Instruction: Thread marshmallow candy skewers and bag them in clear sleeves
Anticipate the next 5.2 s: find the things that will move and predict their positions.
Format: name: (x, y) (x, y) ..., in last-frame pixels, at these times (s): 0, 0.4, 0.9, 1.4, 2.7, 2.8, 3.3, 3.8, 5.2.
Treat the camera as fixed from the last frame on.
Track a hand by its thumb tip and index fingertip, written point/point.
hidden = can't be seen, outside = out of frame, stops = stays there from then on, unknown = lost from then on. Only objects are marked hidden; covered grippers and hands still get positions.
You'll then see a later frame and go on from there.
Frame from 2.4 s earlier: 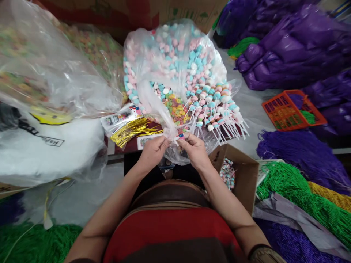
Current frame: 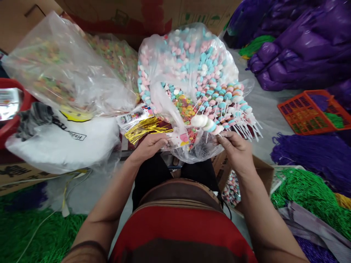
marshmallow candy skewer: (209, 125) (194, 116) (201, 109) (185, 116) (195, 134) (195, 135) (189, 131) (175, 144) (201, 120)
clear printed candy sleeve: (174, 140) (178, 137) (179, 136) (175, 138) (165, 140) (165, 140) (167, 132) (168, 136) (178, 139)
left hand: (169, 139)/(169, 147) (177, 138)/(174, 145) (174, 138)/(173, 145) (175, 137)/(173, 141) (156, 136)/(161, 142) (158, 135)/(162, 142) (172, 130)/(174, 120) (171, 129)/(174, 133) (176, 135)/(169, 145)
right hand: (215, 137)/(214, 138) (197, 133)/(194, 134) (199, 131)/(197, 132) (189, 136)/(188, 139) (212, 139)/(209, 140) (213, 139)/(210, 140) (207, 141)/(204, 143) (188, 156)/(187, 163) (190, 132)/(190, 141)

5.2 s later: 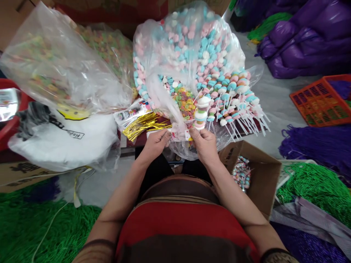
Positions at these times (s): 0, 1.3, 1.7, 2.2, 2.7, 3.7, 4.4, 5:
marshmallow candy skewer: (201, 115) (190, 113) (189, 115) (203, 110) (215, 130) (194, 119) (204, 142) (202, 143)
left hand: (173, 131)/(167, 142) (181, 142)/(178, 140) (179, 137)/(172, 144) (167, 131)/(170, 134) (168, 135)/(172, 136) (174, 137)/(176, 136) (164, 132)/(168, 133) (171, 134)/(172, 136)
right hand: (188, 128)/(190, 137) (188, 134)/(190, 137) (186, 136)/(189, 138) (204, 131)/(198, 136) (218, 144)/(214, 145) (189, 139)/(190, 138) (220, 155)/(214, 156) (223, 152)/(219, 150)

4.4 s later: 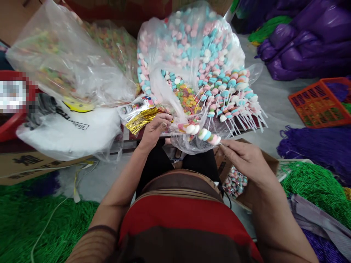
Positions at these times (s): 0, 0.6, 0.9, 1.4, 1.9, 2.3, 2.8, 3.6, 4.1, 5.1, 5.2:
marshmallow candy skewer: (204, 134) (202, 136) (199, 136) (198, 137) (200, 126) (191, 123) (189, 119) (189, 121) (182, 127) (174, 131) (174, 130)
clear printed candy sleeve: (175, 126) (178, 129) (178, 131) (181, 131) (177, 117) (177, 110) (175, 95) (184, 107) (170, 115) (158, 111) (157, 111)
left hand: (166, 124)/(170, 126) (173, 127)/(173, 129) (174, 127)/(174, 130) (176, 122)/(177, 125) (159, 137)/(178, 96) (182, 106)/(181, 107) (178, 103)/(184, 95) (184, 119)/(191, 111) (176, 98)/(173, 113) (150, 93)/(167, 112) (155, 94)/(168, 114)
right hand: (220, 146)/(213, 148) (222, 143)/(218, 142) (218, 144)/(216, 143) (217, 144)/(213, 148) (211, 136)/(204, 144) (200, 137)/(194, 146) (196, 135)/(190, 146) (195, 140)/(189, 143) (197, 141)/(191, 148) (189, 144)/(185, 153) (188, 145)/(184, 148)

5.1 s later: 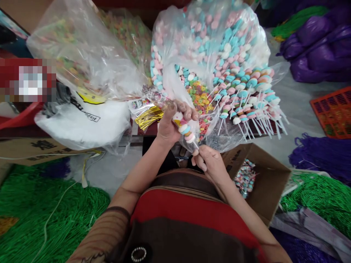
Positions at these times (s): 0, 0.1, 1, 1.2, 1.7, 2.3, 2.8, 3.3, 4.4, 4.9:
marshmallow candy skewer: (185, 130) (186, 129) (188, 121) (194, 121) (189, 124) (187, 124) (186, 115) (186, 118) (203, 123) (215, 122)
clear printed candy sleeve: (170, 108) (170, 108) (180, 109) (190, 96) (180, 114) (179, 112) (180, 105) (181, 108) (202, 119) (213, 118)
left hand: (165, 88)/(180, 110) (170, 89)/(180, 112) (199, 111)/(195, 119) (180, 103)/(184, 97) (176, 89)/(179, 105) (193, 101)/(190, 110) (202, 122)/(200, 114) (200, 110)/(196, 122) (213, 140)/(208, 141) (223, 148)/(210, 154)
right hand: (200, 146)/(193, 154) (198, 146)/(193, 148) (199, 141)/(196, 141) (200, 140)/(197, 140) (205, 141)/(200, 145) (199, 143)/(196, 147) (199, 143)/(193, 143) (198, 142)/(193, 146) (209, 148)/(196, 150) (224, 159)/(209, 160)

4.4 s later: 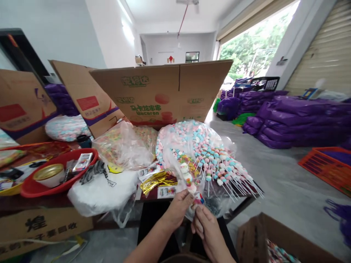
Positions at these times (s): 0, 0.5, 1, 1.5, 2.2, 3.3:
marshmallow candy skewer: (189, 183) (195, 181) (189, 179) (187, 182) (201, 190) (154, 171)
clear printed candy sleeve: (188, 180) (194, 178) (188, 177) (187, 180) (202, 189) (154, 170)
left hand: (194, 193)/(197, 198) (205, 201)/(199, 211) (198, 188)/(202, 182) (196, 188)/(194, 201) (200, 200)/(198, 203) (156, 171)/(157, 180)
right hand: (197, 203)/(191, 210) (207, 212)/(201, 220) (202, 212)/(199, 220) (196, 210)/(196, 221) (195, 186)/(198, 183) (171, 181)/(170, 185)

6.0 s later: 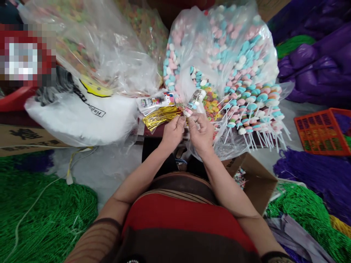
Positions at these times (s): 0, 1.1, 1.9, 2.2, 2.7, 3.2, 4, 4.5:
marshmallow candy skewer: (194, 104) (200, 125) (204, 124) (229, 148) hidden hidden hidden hidden
clear printed candy sleeve: (195, 102) (200, 125) (204, 120) (229, 148) hidden hidden hidden hidden
gold twist tie: (185, 119) (202, 118) (204, 140) (226, 140) hidden hidden hidden hidden
clear printed candy sleeve: hidden hidden hidden hidden hidden (184, 132) (190, 114) (199, 134)
right hand: (189, 117)/(186, 122) (202, 122)/(201, 126) (206, 140)/(202, 144) (241, 147)/(229, 148) unknown

